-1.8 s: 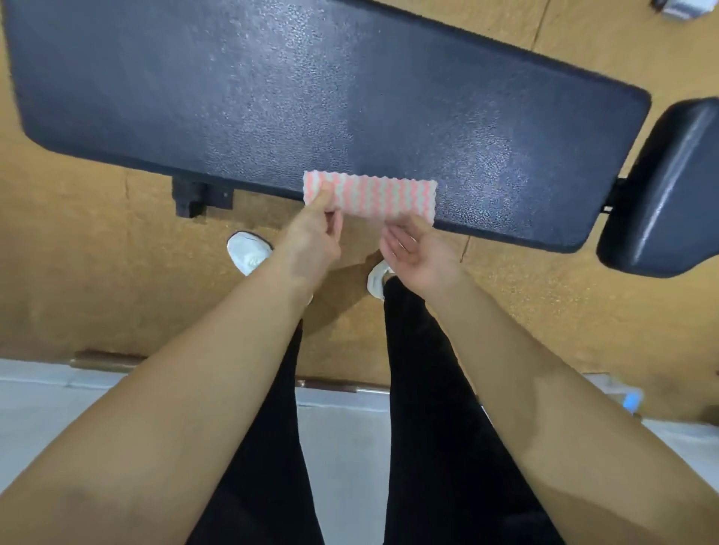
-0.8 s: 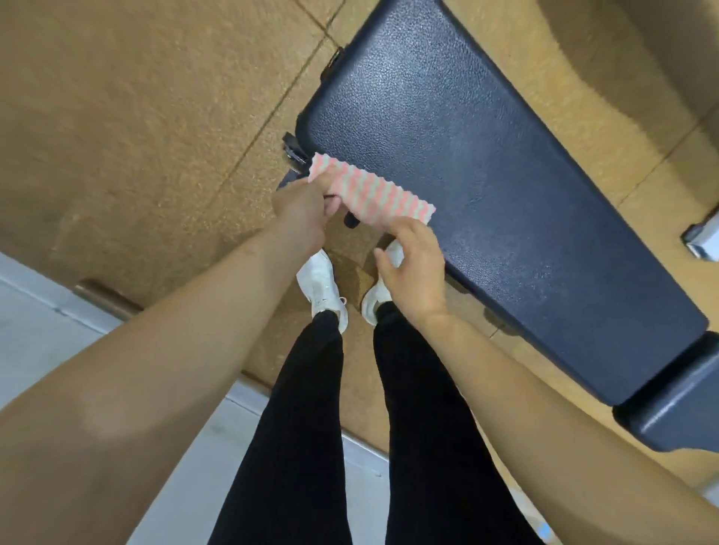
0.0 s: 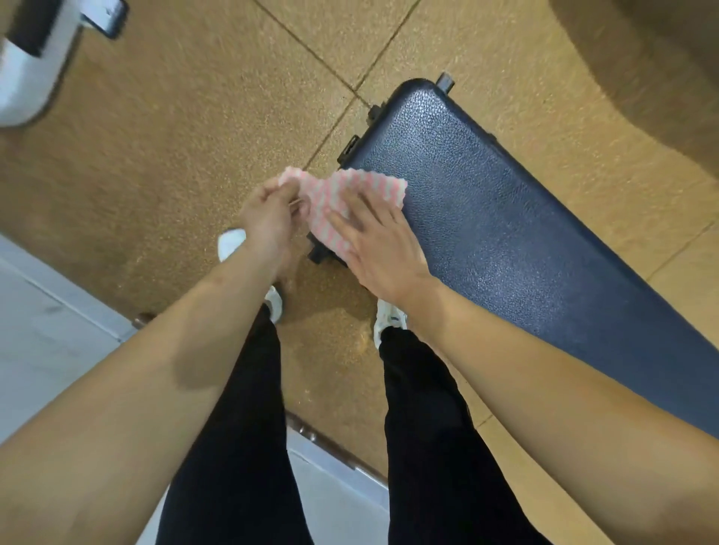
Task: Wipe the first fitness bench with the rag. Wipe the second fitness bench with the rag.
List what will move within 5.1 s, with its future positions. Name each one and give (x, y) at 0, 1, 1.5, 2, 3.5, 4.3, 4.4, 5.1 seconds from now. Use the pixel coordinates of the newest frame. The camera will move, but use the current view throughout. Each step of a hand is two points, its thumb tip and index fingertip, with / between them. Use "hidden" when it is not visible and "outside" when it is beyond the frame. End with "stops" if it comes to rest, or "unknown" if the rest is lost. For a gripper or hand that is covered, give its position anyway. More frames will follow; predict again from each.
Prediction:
pink and white striped rag: (346, 202) (273, 49) hidden hidden outside outside outside outside
left hand: (299, 187)/(298, 186) (258, 41)/(262, 38) unknown
right hand: (351, 246)/(337, 207) (328, 35)/(332, 26) outside unknown

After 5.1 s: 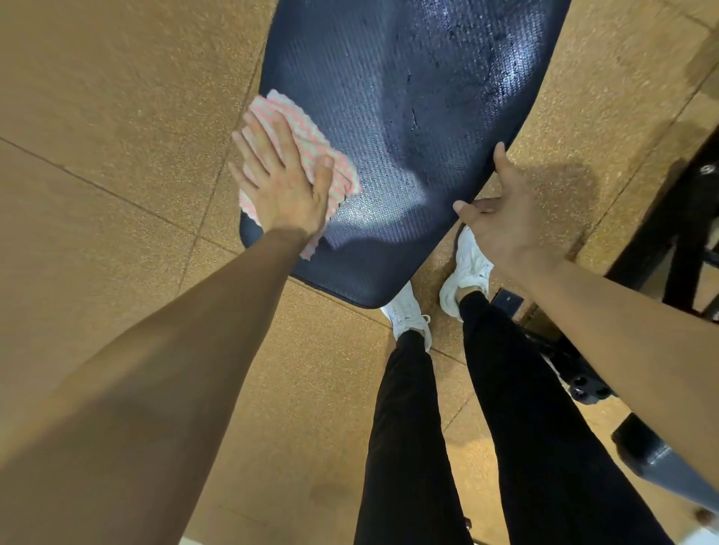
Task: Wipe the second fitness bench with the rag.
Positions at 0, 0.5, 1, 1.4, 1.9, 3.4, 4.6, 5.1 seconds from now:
pink and white striped rag: (295, 169) (405, 183) (311, 108) (400, 109) (324, 63) (445, 2) outside outside
left hand: (324, 156)/(273, 126) (456, 220)/(450, 158) (339, 87)/(289, 46) (453, 127)/(426, 68) (357, 25)/outside outside outside outside
right hand: (457, 206)/(501, 146) (501, 142)/(552, 80) (487, 131)/(526, 64) (501, 93)/(531, 14) (527, 48)/outside (568, 3)/outside outside outside

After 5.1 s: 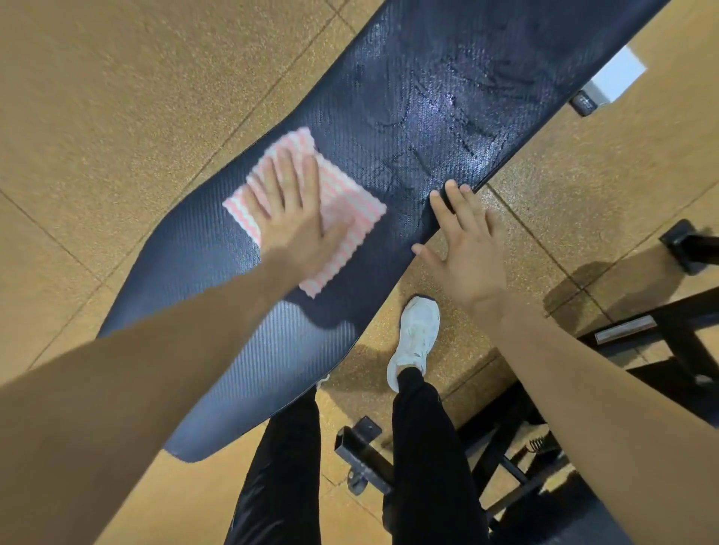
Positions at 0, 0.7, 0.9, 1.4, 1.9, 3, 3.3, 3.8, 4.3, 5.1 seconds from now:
pink and white striped rag: (306, 210) (366, 232) (368, 213) (349, 124) (414, 173) (468, 128) (462, 31) (505, 12) (536, 10) (598, 7)
left hand: (346, 211)/(302, 160) (409, 262)/(393, 208) (415, 226)/(394, 167) (405, 107)/(358, 57) (464, 202)/(447, 148) (516, 173)/(523, 114) (507, 42)/outside (570, 29)/outside (579, 18)/outside (648, 41)/outside
right hand: (420, 240)/(441, 190) (469, 196)/(490, 157) (493, 156)/(538, 101) (497, 146)/(542, 84) (503, 143)/(542, 82) (578, 52)/outside (597, 28)/outside outside outside outside

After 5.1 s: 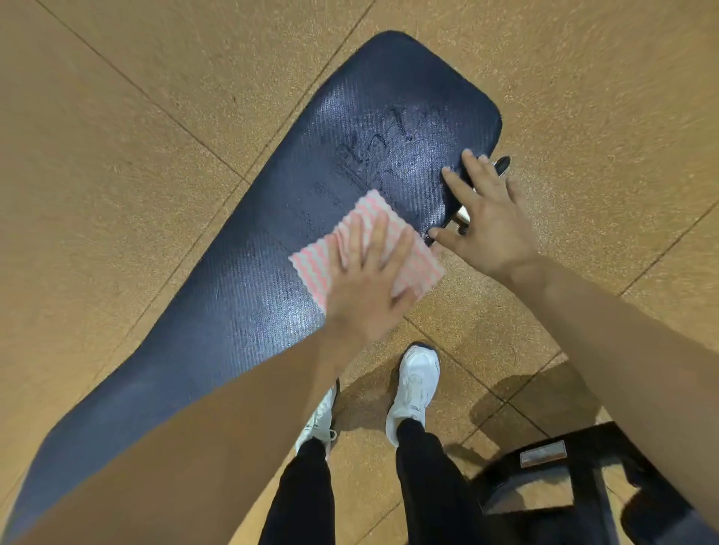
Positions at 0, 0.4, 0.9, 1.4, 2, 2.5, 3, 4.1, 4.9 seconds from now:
pink and white striped rag: (366, 260) (349, 237) (331, 161) (377, 239) (358, 115) (431, 134) (440, 142) (405, 87) (348, 121)
left hand: (415, 282)/(405, 228) (375, 234)/(354, 183) (350, 125)/(309, 91) (411, 276)/(422, 215) (391, 93)/(360, 45) (474, 157)/(468, 104) (478, 127)/(500, 90) (408, 42)/(391, 44) (321, 104)/(309, 110)
right hand: (432, 228)/(450, 167) (438, 218)/(460, 152) (439, 216)/(460, 150) (440, 218)/(459, 153) (459, 192)/(480, 145) (477, 170)/(501, 112) (498, 150)/(508, 130) (423, 73)/(422, 54) (347, 84)/(335, 65)

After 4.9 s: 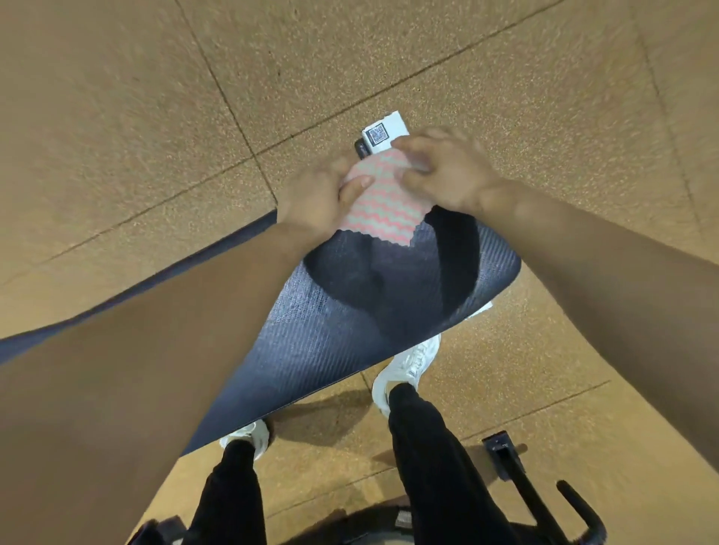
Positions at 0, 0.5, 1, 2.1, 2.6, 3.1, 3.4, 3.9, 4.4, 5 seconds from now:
pink and white striped rag: (385, 199) (287, 236) (204, 274) (16, 358) outside outside outside outside outside outside
left hand: (367, 175)/(352, 166) (245, 229)/(240, 238) (87, 359)/(51, 330) outside outside outside outside outside outside outside
right hand: (401, 169)/(396, 140) (284, 215)/(287, 193) (179, 288)/(190, 267) outside/(18, 353) outside outside outside outside outside outside

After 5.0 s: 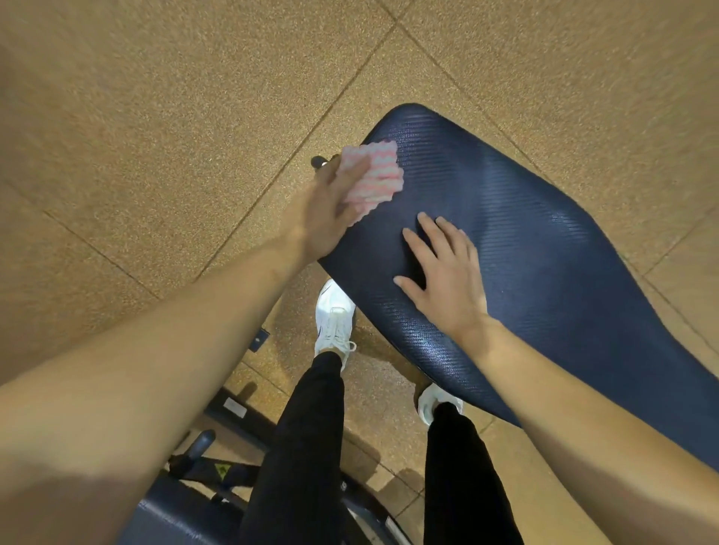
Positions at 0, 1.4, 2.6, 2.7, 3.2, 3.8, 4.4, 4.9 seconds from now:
pink and white striped rag: (365, 180) (397, 330) (470, 203) (495, 237) (465, 425) (456, 405) (590, 455) (566, 474)
left hand: (363, 204)/(364, 163) (403, 352)/(413, 365) (498, 215)/(498, 181) (513, 260)/(529, 226) (469, 406)/(479, 396) (457, 403)/(464, 395) (574, 459)/(571, 454) (528, 437)/(513, 429)
right hand: (400, 276)/(413, 231) (493, 405)/(485, 363) (549, 415)/(578, 370) (539, 413)/(577, 369) (541, 416)/(580, 374) (546, 478)/(547, 471) (600, 482)/(558, 470) (562, 476)/(555, 468)

